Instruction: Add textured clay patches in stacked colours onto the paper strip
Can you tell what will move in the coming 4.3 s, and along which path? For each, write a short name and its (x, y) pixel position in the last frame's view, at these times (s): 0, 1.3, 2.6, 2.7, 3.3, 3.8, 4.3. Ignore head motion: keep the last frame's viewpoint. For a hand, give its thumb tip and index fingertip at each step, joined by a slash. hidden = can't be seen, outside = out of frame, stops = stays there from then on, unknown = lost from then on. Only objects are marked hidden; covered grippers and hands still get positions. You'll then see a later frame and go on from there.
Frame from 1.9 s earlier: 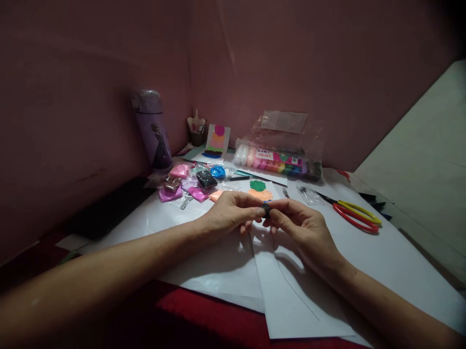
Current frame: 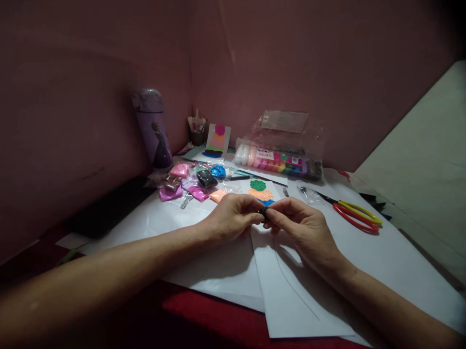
left hand: (266, 219)/(269, 218) (267, 209)/(268, 206) (266, 208)/(267, 205) (269, 211)/(271, 207) (264, 220)/(266, 218) (266, 209)/(264, 209) (268, 215)/(266, 214)
right hand: (268, 210)/(269, 215) (276, 202)/(277, 206) (277, 203)/(275, 205) (275, 206)/(271, 206) (265, 215)/(268, 216) (277, 202)/(279, 206) (264, 218)/(265, 208)

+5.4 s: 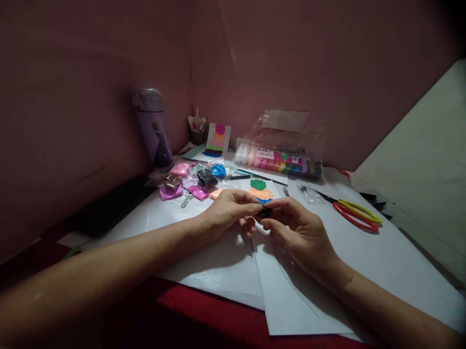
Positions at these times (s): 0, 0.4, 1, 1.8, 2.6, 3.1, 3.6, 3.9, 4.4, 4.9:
small lump of black clay: (265, 212) (263, 209) (266, 208) (265, 214) (264, 210) (267, 201) (266, 209) (265, 210) (266, 203) (265, 209)
left hand: (269, 208)/(264, 211) (272, 215)/(270, 206) (264, 208)/(264, 208) (272, 216)/(262, 216) (268, 206)/(266, 213) (260, 201)/(258, 204) (270, 211)/(261, 206) (272, 214)/(269, 214) (262, 202)/(258, 206) (270, 213)/(269, 211)
right hand: (264, 219)/(265, 208) (268, 211)/(268, 210) (268, 209)/(274, 208) (262, 222)/(263, 212) (267, 212)/(268, 211) (277, 201)/(280, 202) (265, 215)/(268, 206) (265, 212)/(267, 205) (274, 203)/(277, 205) (266, 212)/(266, 207)

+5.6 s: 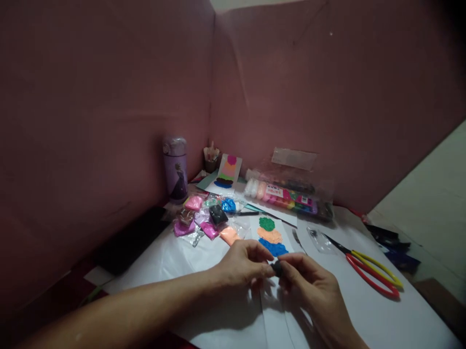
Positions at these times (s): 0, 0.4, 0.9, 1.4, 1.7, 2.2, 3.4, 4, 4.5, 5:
small lump of black clay: (277, 268) (267, 246) (257, 239) (259, 245) (259, 242) (260, 239) (259, 241) (252, 238) (251, 234) (253, 234)
left hand: (279, 271)/(276, 263) (274, 249)/(271, 247) (259, 238)/(265, 233) (261, 237)/(269, 240) (267, 250)/(267, 238) (271, 241)/(271, 238) (264, 230)/(270, 239) (269, 235)/(265, 240) (267, 236)/(262, 229) (261, 222)/(261, 245)
right hand: (279, 262)/(277, 266) (290, 259)/(283, 257) (285, 259)/(280, 259) (317, 222)/(312, 225) (317, 228)/(315, 231) (285, 235)/(281, 241) (291, 270)/(274, 252) (289, 266)/(274, 249) stops

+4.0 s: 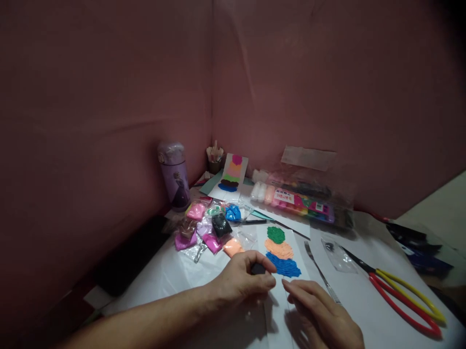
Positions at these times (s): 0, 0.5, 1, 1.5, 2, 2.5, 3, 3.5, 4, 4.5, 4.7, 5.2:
small lump of black clay: (258, 269) (256, 263) (258, 265) (260, 266) (262, 266) (264, 267) (263, 267) (267, 270) (267, 267) (271, 270) (265, 265) (271, 263)
left hand: (278, 270)/(273, 270) (275, 271)/(270, 256) (268, 253)/(268, 278) (263, 249)/(272, 273) (272, 261)/(275, 269) (268, 254)/(275, 269) (269, 257)/(273, 264) (274, 266)/(275, 262) (271, 259)/(277, 257) (277, 268)/(277, 263) (283, 277)/(276, 266) (282, 270)/(277, 268)
right hand: (302, 306)/(283, 285) (300, 306)/(284, 285) (303, 306)/(285, 285) (303, 307)/(285, 286) (304, 306)/(284, 285) (304, 308)/(284, 288) (304, 309)/(283, 288) (303, 308)/(284, 287) (305, 305)/(288, 283) (315, 285)/(305, 270) (321, 267)/(314, 259) (328, 262)/(318, 256)

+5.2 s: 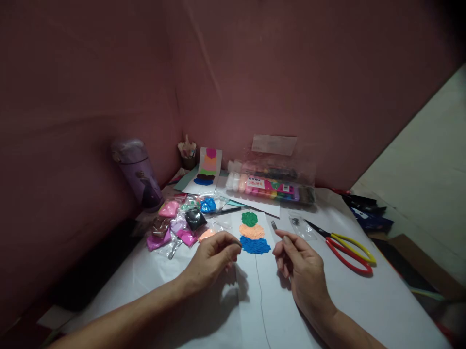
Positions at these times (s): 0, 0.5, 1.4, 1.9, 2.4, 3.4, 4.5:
small lump of black clay: (236, 246) (241, 243) (258, 262) stops
left hand: (244, 251)/(241, 250) (250, 251)/(248, 244) (268, 284)/(276, 289) unknown
right hand: (284, 236)/(279, 233) (287, 237)/(279, 233) (283, 237)/(275, 232) (295, 220)/(288, 215) (281, 278)/(263, 250) (277, 283)/(264, 253) (273, 283)/(259, 254)

